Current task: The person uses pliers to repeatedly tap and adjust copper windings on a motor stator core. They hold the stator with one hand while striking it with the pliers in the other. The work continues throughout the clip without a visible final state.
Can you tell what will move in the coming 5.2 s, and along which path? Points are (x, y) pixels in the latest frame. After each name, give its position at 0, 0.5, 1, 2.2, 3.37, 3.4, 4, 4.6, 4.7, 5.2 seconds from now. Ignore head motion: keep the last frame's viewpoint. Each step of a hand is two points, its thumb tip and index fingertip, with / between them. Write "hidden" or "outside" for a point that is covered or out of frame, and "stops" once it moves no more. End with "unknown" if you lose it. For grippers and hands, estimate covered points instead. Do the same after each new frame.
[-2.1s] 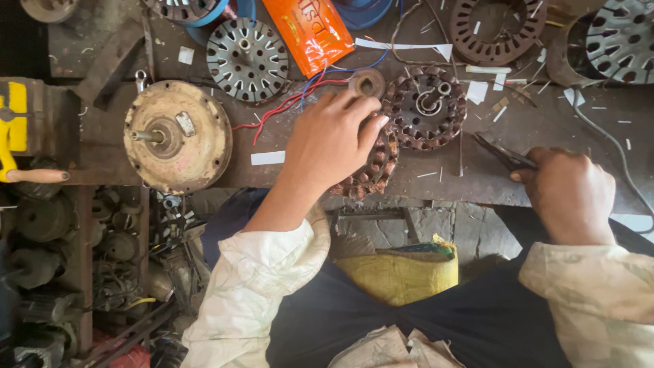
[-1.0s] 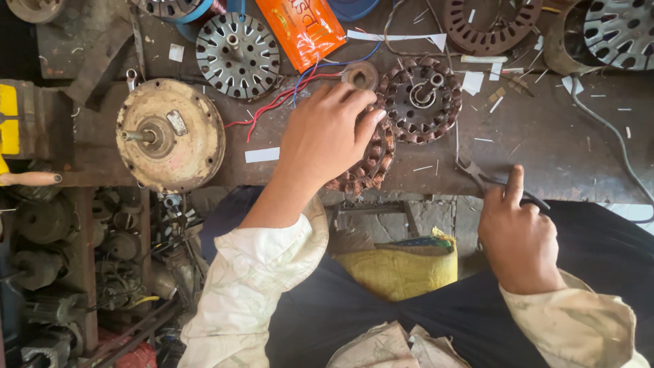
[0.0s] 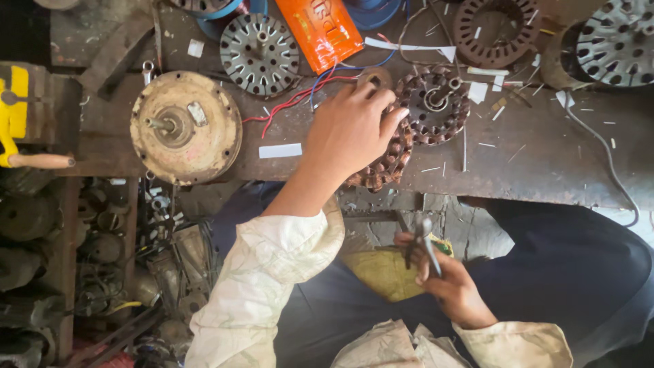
metal cutting pliers: (425, 245) (426, 235) (440, 181) (448, 146) (457, 165) (458, 165) (456, 164) (452, 156) (453, 154) (458, 165)
left hand: (403, 112)/(386, 105) (405, 111)/(387, 104) (407, 113)/(384, 98) (407, 97)/(374, 98) (407, 101)/(379, 98) stops
right hand: (428, 288)/(428, 282) (424, 268)/(405, 233) (468, 220)/(448, 181) (471, 143)/(478, 109) (480, 169)/(490, 149) (482, 170)/(494, 151) (496, 190)/(477, 166) (498, 178)/(476, 148) (498, 174)/(478, 149) (487, 183)/(478, 165)

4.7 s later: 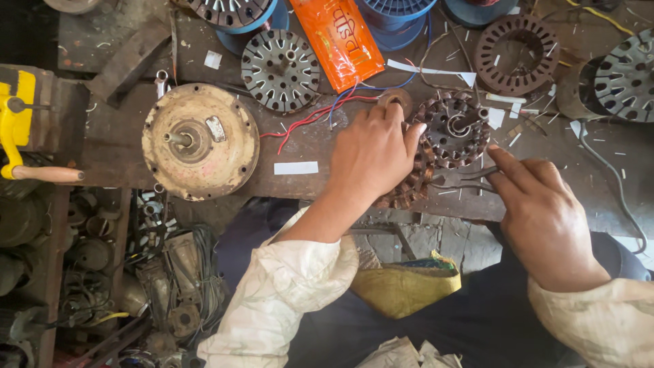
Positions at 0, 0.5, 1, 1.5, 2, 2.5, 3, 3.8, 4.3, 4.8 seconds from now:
metal cutting pliers: (468, 180) (470, 190) (471, 185) (474, 183) (480, 179) (485, 186) (495, 177) (491, 183) (550, 170) (484, 188)
stator with copper windings and lead wires: (393, 167) (395, 168) (398, 168) (398, 163) (401, 159) stops
left hand: (422, 128)/(394, 117) (423, 127)/(395, 115) (424, 128)/(395, 115) (424, 123)/(396, 116) (429, 118)/(395, 112) (432, 117)/(398, 112) (435, 117)/(401, 111) stops
right hand: (513, 203)/(494, 178) (498, 210)/(490, 191) (509, 212)/(496, 193) (492, 194)/(498, 182) (492, 194)/(499, 175) (501, 195)/(507, 186) (510, 187)/(514, 170) (508, 188)/(508, 178) (552, 193)/(534, 170) (487, 212)/(485, 197)

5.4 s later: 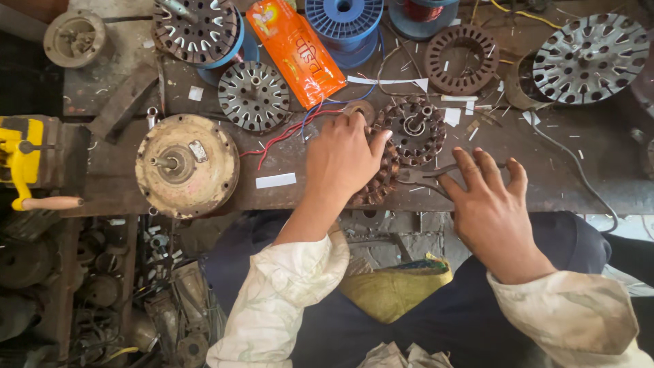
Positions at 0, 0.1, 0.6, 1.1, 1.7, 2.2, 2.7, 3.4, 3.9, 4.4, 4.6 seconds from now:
metal cutting pliers: (429, 178) (429, 178) (432, 181) (437, 178) (441, 162) (436, 189) (436, 196) (428, 240) (436, 205) (425, 191) (427, 184)
left hand: (389, 134)/(359, 128) (391, 136)/(360, 129) (400, 143)/(365, 127) (398, 135)/(363, 126) (375, 119)/(357, 126) (373, 119)/(360, 125) (375, 121)/(360, 128) stops
right hand: (461, 206)/(444, 175) (460, 201)/(450, 177) (446, 207)/(445, 180) (444, 186)/(459, 144) (448, 162)/(457, 159) (448, 193)/(459, 172) (459, 210)/(444, 194) (426, 258)/(414, 241) (455, 238)/(440, 208) (458, 208)/(454, 201) (446, 212)/(453, 194)

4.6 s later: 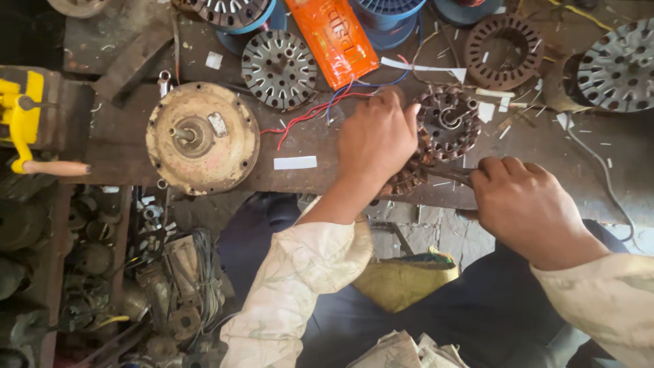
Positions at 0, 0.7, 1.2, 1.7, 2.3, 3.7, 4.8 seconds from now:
metal cutting pliers: (459, 176) (470, 166) (452, 177) (458, 191) (464, 200) (450, 182) (464, 174)
left hand: (416, 104)/(388, 106) (422, 107)/(391, 108) (409, 101)/(389, 110) (418, 105)/(395, 113) (438, 123)/(406, 100) (433, 121)/(399, 103) (439, 125)/(411, 115)
right hand: (475, 207)/(485, 189) (462, 176)/(493, 166) (438, 174)/(451, 176) (435, 199)/(436, 202) (448, 202)/(451, 199) (473, 203)/(462, 190) (489, 188)/(479, 169)

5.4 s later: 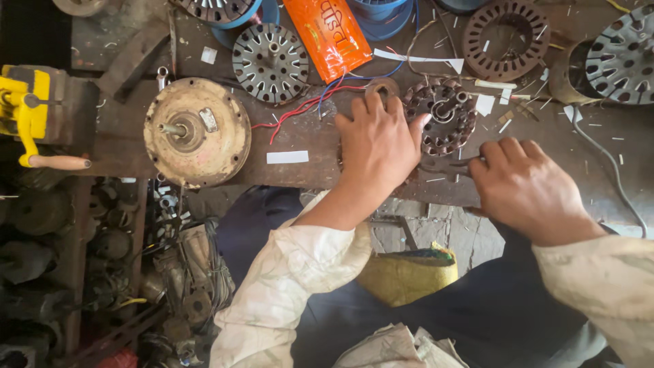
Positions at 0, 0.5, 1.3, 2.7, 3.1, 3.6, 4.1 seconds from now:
metal cutting pliers: (456, 168) (460, 161) (469, 148) (461, 175) (468, 170) (462, 173) (464, 179)
stator with copper windings and lead wires: (381, 150) (383, 155) (385, 155) (391, 160) stops
right hand: (485, 181)/(487, 175) (492, 170)/(495, 160) (480, 146)/(495, 133) (486, 189)/(492, 188) (469, 180)/(504, 161) (466, 157)/(483, 161) (499, 199)/(490, 184)

